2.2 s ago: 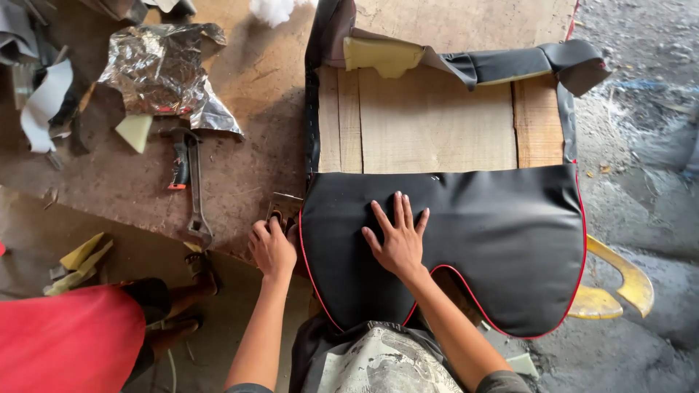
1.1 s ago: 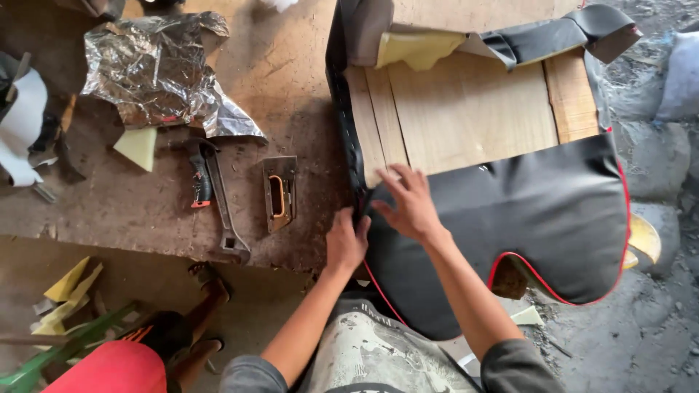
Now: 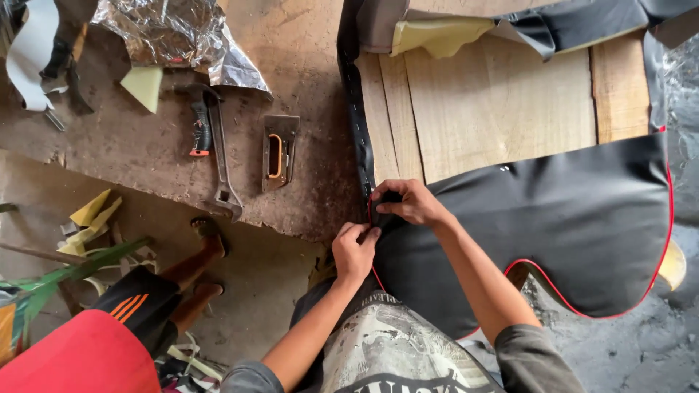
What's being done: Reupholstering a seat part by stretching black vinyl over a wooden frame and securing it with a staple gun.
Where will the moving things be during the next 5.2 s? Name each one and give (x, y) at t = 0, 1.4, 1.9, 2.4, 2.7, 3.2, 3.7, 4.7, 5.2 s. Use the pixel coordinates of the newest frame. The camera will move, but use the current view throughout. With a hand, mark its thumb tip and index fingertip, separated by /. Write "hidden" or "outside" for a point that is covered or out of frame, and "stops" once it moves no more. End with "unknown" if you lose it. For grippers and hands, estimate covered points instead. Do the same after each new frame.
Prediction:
metal staple gun with orange grip: (278, 153) (278, 153) (278, 153) (278, 153) (278, 153) (283, 136) (336, 204) (348, 198) (353, 199)
left hand: (378, 229)/(370, 228) (369, 216)/(367, 217) (372, 207)/(364, 214) (367, 202)/(362, 208) (368, 203)/(355, 205) (307, 166)/(280, 144) (321, 224)/(325, 210) (331, 205)/(329, 199) (335, 206)/(332, 203)
right hand: (373, 210)/(370, 198) (366, 202)/(365, 198) (352, 198)/(372, 191) (362, 195)/(367, 191) (362, 192)/(375, 182) (356, 192)/(386, 157) (359, 192)/(387, 160) (361, 183)/(387, 160) (363, 179)/(386, 160)

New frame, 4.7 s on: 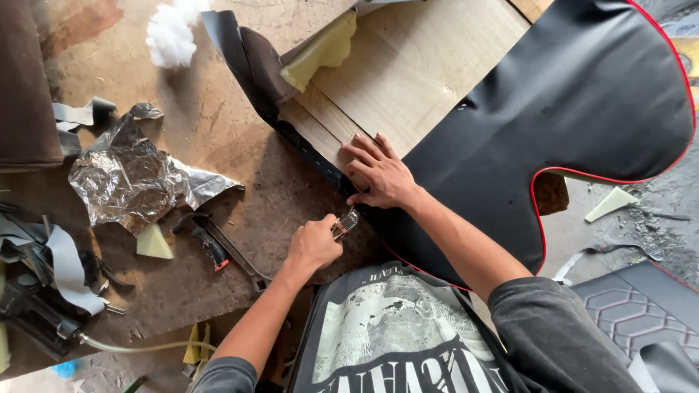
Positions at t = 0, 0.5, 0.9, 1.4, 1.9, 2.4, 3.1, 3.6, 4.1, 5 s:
metal staple gun with orange grip: (343, 226) (347, 225) (343, 228) (342, 218) (340, 213) (330, 213) (370, 243) (326, 250) (350, 257) (374, 239)
left hand: (336, 240)/(332, 235) (338, 239)/(336, 238) (334, 249)/(336, 232) (335, 233)/(333, 228) (366, 253)/(358, 231) (312, 251)/(302, 232) (112, 311)/(107, 311) (270, 254)/(262, 246) (321, 308)/(298, 267) (322, 269)/(319, 220)
right hand: (345, 207)/(353, 173) (343, 204)/(352, 174) (343, 201)/(351, 173) (341, 192)/(347, 173) (359, 198)/(354, 186) (373, 171)/(333, 195) (360, 177)/(341, 210) (303, 187)/(315, 220) (343, 205)/(328, 234) (345, 208)/(353, 220)

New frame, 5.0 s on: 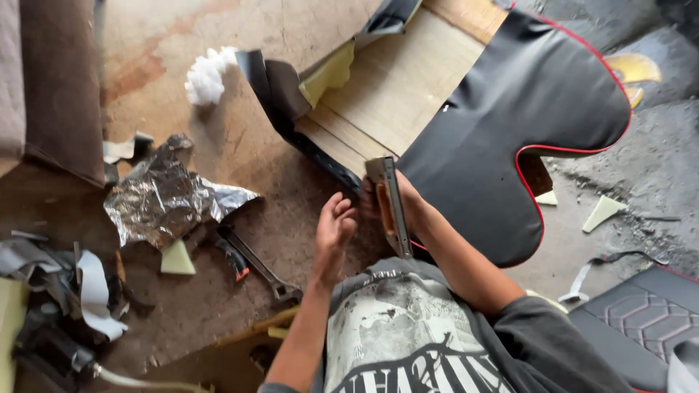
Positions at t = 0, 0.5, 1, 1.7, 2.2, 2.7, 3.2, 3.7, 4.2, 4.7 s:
wooden seat frame with red-piped black vinyl: (449, 110) (449, 110) (449, 110) (449, 110) (449, 110) (449, 110) (449, 110) (443, 114) (403, 96) (404, 96)
metal staple gun with orange grip: (389, 205) (324, 227) (351, 212) (365, 221) (371, 218) (364, 208) (336, 217) (303, 219) stops
left hand: (349, 221)/(338, 195) (319, 232)/(332, 236) (361, 238)/(352, 231) (353, 242)/(352, 235) (368, 237)/(360, 233) (358, 225)/(349, 224) (341, 232)/(333, 224) (377, 209)/(354, 203) (298, 201)/(284, 204) (315, 198)/(292, 212)
right hand: (363, 170)/(369, 189) (382, 214)/(382, 183) (376, 206)/(377, 178) (388, 217)/(383, 181) (388, 218)/(386, 178) (385, 215)/(385, 177) (447, 190)/(457, 161) (494, 212)/(511, 222) (531, 135)/(552, 126) (518, 45)/(514, 55)

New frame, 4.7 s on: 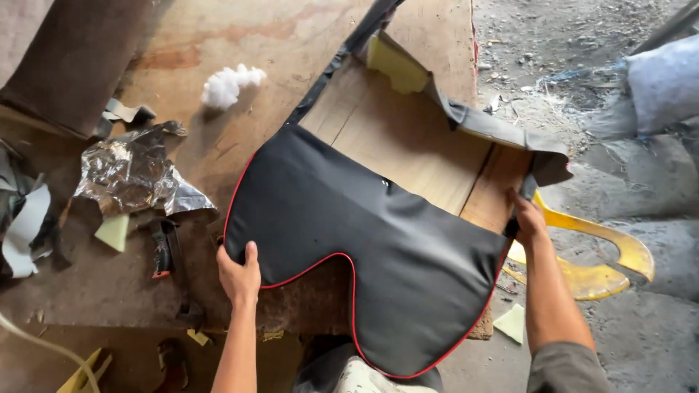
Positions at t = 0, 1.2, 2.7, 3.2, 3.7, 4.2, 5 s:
wooden seat frame with red-piped black vinyl: (386, 186) (401, 185) stops
metal staple gun with orange grip: (225, 259) (225, 259) (225, 259) (229, 248) (371, 345) (386, 333) (396, 335)
left hand: (249, 245)/(225, 246) (331, 310)/(331, 304) (256, 272)/(233, 276) (242, 266)/(224, 269) (387, 362)/(376, 357) (391, 346)/(383, 349) (400, 352)/(385, 340)
right hand: (509, 189)/(505, 195) (382, 301)/(403, 307) (401, 308)/(418, 313) (401, 309)/(419, 318) (404, 314)/(421, 323) (404, 312)/(421, 319) (409, 319)/(420, 324)

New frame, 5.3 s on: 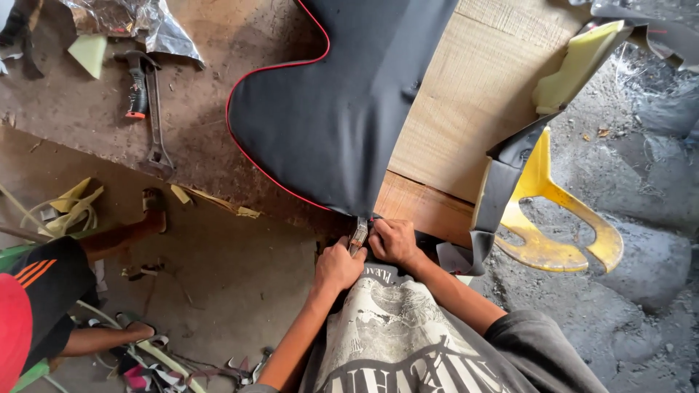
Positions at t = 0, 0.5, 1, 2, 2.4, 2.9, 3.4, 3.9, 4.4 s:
wooden seat frame with red-piped black vinyl: (415, 87) (415, 87) (415, 95) (408, 112) stops
metal staple gun with orange grip: (358, 236) (332, 234) (208, 81) (275, 150) (363, 180) (392, 174) (393, 188) (401, 203) (397, 224)
left hand: (364, 250)/(351, 245) (338, 257)/(336, 247) (219, 97)/(203, 91) (266, 165)/(266, 162) (342, 189)/(349, 185) (378, 178)/(373, 177) (387, 200)/(377, 189) (402, 218)/(383, 207) (393, 239)/(378, 222)
right hand: (372, 233)/(377, 236) (386, 213)/(381, 211) (374, 187)/(382, 196) (402, 189)/(409, 205) (408, 192)/(412, 210) (409, 194)/(415, 203) (418, 198)/(419, 208) (419, 201)/(425, 204) (432, 205)/(448, 207)

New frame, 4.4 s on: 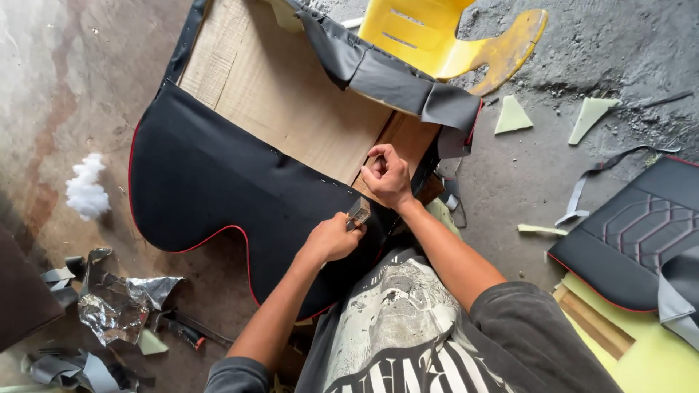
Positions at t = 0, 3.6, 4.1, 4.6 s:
metal staple gun with orange grip: (356, 216) (345, 293) (336, 293) (323, 299)
right hand: (363, 169)/(370, 157) (367, 272)/(338, 270) (358, 272)/(330, 275) (341, 275)/(310, 276)

